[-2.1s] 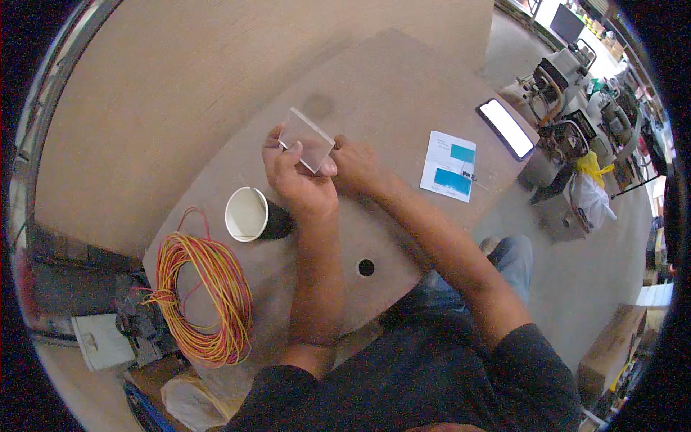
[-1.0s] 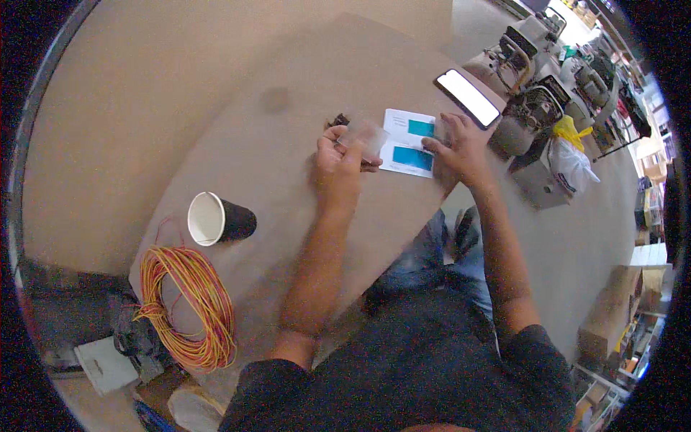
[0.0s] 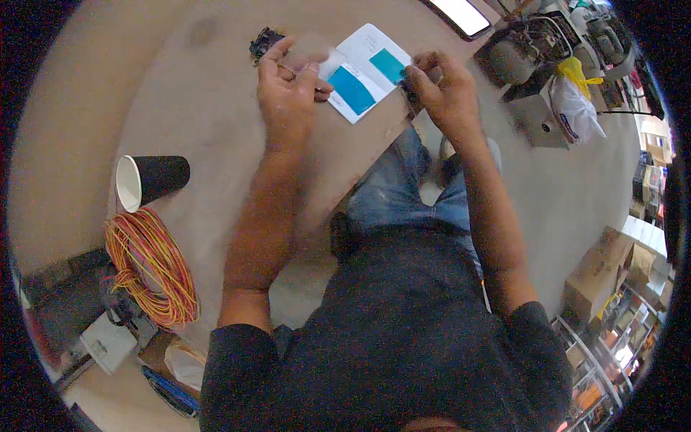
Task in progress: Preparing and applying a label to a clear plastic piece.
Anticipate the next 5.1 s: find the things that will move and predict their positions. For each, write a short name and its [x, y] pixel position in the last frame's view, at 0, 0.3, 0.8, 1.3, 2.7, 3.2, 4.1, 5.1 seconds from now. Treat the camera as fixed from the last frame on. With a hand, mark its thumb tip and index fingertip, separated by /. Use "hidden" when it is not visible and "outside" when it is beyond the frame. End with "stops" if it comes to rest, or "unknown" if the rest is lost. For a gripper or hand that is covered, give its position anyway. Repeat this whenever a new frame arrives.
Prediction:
thick clear acrylic square: [308, 56] [313, 55] [310, 71] [308, 79] [302, 88] [292, 97] [281, 102] [303, 94]
clear plastic piece marked 3mm: [411, 82] [407, 84] [403, 82] [321, 55] [282, 83] [272, 92] [264, 95] [278, 96]
white paper with teal swatches: [362, 72] [361, 73] [361, 73] [361, 73] [361, 73] [361, 73] [355, 104] [357, 105]
left hand: [315, 66]/[293, 46] [316, 63]/[294, 42] [313, 63]/[293, 52] [289, 57]/[300, 44] [243, 60]/[297, 38] [256, 55]/[283, 57] [265, 62]/[276, 68] [298, 69]/[303, 63]
right hand: [407, 73]/[422, 66] [404, 59]/[413, 54] [405, 94]/[431, 74] [343, 77]/[370, 43] [327, 80]/[332, 79] [349, 83]/[366, 72] [400, 141]/[396, 102] [377, 97]/[376, 49]

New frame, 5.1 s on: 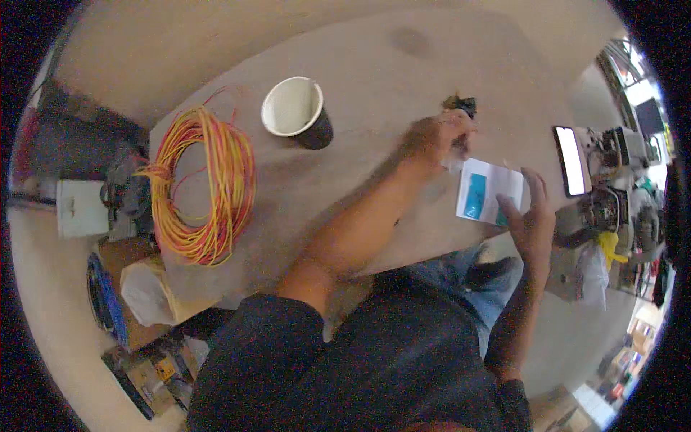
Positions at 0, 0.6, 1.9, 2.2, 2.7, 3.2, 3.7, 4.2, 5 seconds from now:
thick clear acrylic square: [453, 157] [462, 183] [501, 177] hidden hidden hidden hidden hidden hidden
clear plastic piece marked 3mm: [456, 151] [467, 178] hidden hidden hidden hidden hidden hidden hidden
white paper with teal swatches: [489, 194] [492, 196] [540, 160] [522, 156] [510, 159] [635, 232] [631, 260] [633, 316] [639, 329]
smartphone: [570, 160] [570, 160] [573, 164] [556, 154] [574, 196] hidden [633, 361] [592, 394] [561, 395]
left hand: [463, 137]/[469, 136] [490, 149]/[491, 165] [520, 143]/[520, 139] [507, 142]/[497, 124] [494, 143]/[489, 147] [623, 210]/[612, 214] [625, 235]/[614, 247] [633, 300]/[626, 300] [639, 319]/[637, 316]
right hand: [503, 198]/[524, 168] [509, 227]/[508, 235] [570, 195]/[588, 193] [543, 178]/[569, 163] [574, 222]/[567, 205] [625, 371]/[628, 318] [615, 392]/[625, 354] [586, 395]/[580, 389] [559, 396]/[555, 391]

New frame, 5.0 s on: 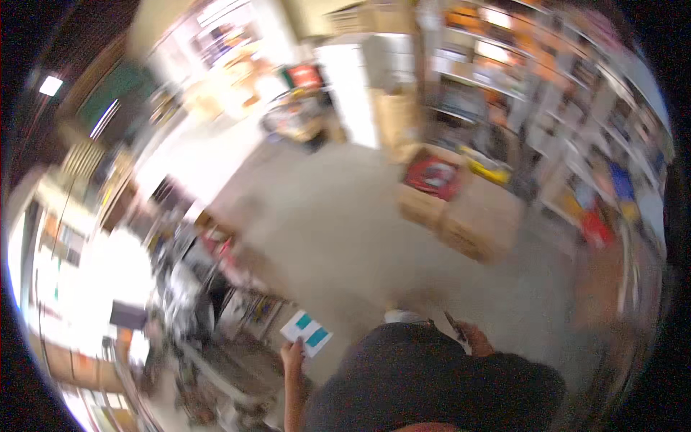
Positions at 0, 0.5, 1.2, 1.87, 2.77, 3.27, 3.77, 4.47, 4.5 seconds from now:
white paper with teal swatches: [306, 333] [324, 352] [237, 229] [225, 224] [179, 166] [171, 170] [145, 184] [131, 232] [128, 233]
smartphone: [456, 326] [374, 191] [331, 181] [254, 127] [239, 122] [200, 127] [178, 162] [134, 210] [135, 211]
left hand: [300, 338]/[303, 343] [319, 343]/[325, 352] [233, 232]/[236, 235] [226, 229]/[224, 234] [175, 168]/[177, 169] [169, 171]/[172, 173] [143, 187]/[145, 189] [130, 232]/[132, 232] [127, 234]/[128, 234]
right hand: [456, 320]/[455, 327] [376, 193]/[382, 196] [332, 177]/[335, 183] [252, 130]/[258, 132] [235, 124]/[239, 126] [200, 126]/[203, 127] [177, 162]/[180, 163] [134, 209]/[136, 208] [134, 211]/[136, 210]

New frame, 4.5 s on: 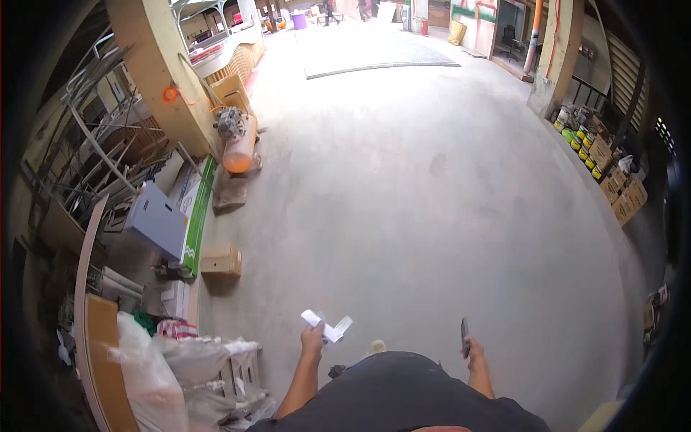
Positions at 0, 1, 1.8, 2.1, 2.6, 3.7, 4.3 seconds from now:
white paper with teal swatches: [323, 326] hidden [291, 146] [296, 126] [283, 100] [249, 64] [228, 53]
smartphone: [464, 337] [399, 140] [382, 116] [350, 78] [344, 75] [276, 52] [241, 40]
left hand: [321, 321]/[324, 324] [306, 211]/[302, 218] [285, 142]/[285, 146] [299, 127]/[298, 133] [281, 101]/[282, 105] [248, 65]/[249, 67] [228, 54]/[226, 56]
right hand: [466, 337]/[466, 344] [403, 146]/[409, 153] [382, 121]/[386, 126] [355, 84]/[359, 87] [346, 77]/[351, 83] [279, 54]/[281, 57] [246, 41]/[245, 44]

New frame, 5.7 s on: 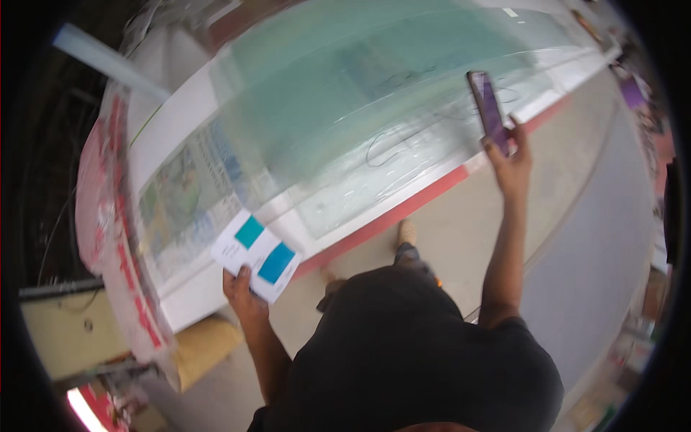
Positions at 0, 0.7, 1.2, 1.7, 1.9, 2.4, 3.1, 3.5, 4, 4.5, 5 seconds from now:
thick clear acrylic square: hidden hidden hidden hidden [312, 230] [324, 210] [302, 197] [294, 168] [294, 148] [287, 165] hidden
clear plastic piece marked 3mm: hidden hidden hidden hidden [308, 224] [320, 202] [351, 142] [353, 131] [353, 137] [351, 162] [357, 184]
white paper with teal swatches: [256, 255] [268, 267] [288, 221] [327, 178] [379, 136] [398, 120] stops
smartphone: [489, 112] [470, 79] stops
left hand: [246, 267]/[241, 245] [259, 281]/[249, 267] [278, 236]/[277, 217] [294, 213]/[301, 211] [268, 206]/[290, 191] [273, 185]/[302, 167] [287, 172]/[293, 168] [299, 157]/[295, 145] [297, 131]/[293, 126] [344, 173]/[339, 166] [347, 189]/[341, 175]
right hand: [486, 139]/[510, 116] [472, 98]/[488, 76] [346, 173]/[341, 140] [345, 162]/[353, 163] [396, 126]/[395, 125] [374, 209]/[356, 179] [375, 142]/[369, 151] [377, 147]/[371, 142] [373, 156]/[376, 156] [369, 138]/[363, 134] [377, 175]/[382, 184]

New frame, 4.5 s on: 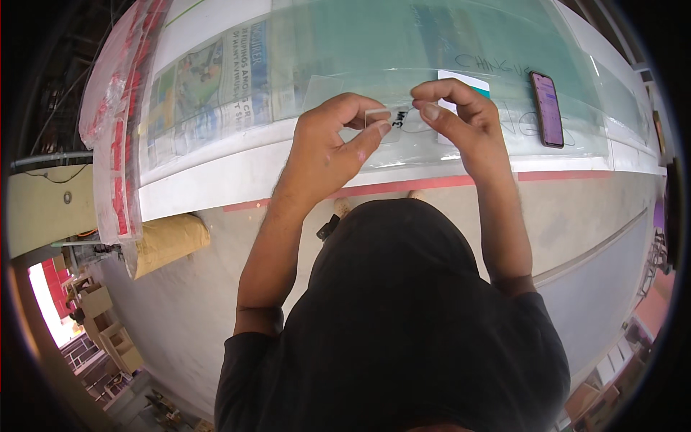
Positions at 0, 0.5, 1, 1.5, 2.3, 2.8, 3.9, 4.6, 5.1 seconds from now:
clear plastic piece marked 3mm: [397, 119] [393, 145] [396, 148] [381, 144] hidden hidden hidden hidden hidden
left hand: [383, 127]/[381, 116] [380, 145]/[379, 128] [385, 143]/[376, 113] [371, 138]/[359, 107] [405, 148]/[370, 41] [395, 156]/[356, 48] [387, 143]/[319, 57] [375, 125]/[311, 60] [392, 162]/[338, 70]
right hand: [429, 103]/[424, 95] [418, 146]/[418, 157] [430, 150]/[431, 145] [414, 152]/[419, 147] [378, 172]/[388, 161] [372, 216]/[373, 173] [353, 178]/[350, 156] [345, 131]/[349, 145] [367, 165]/[358, 162]

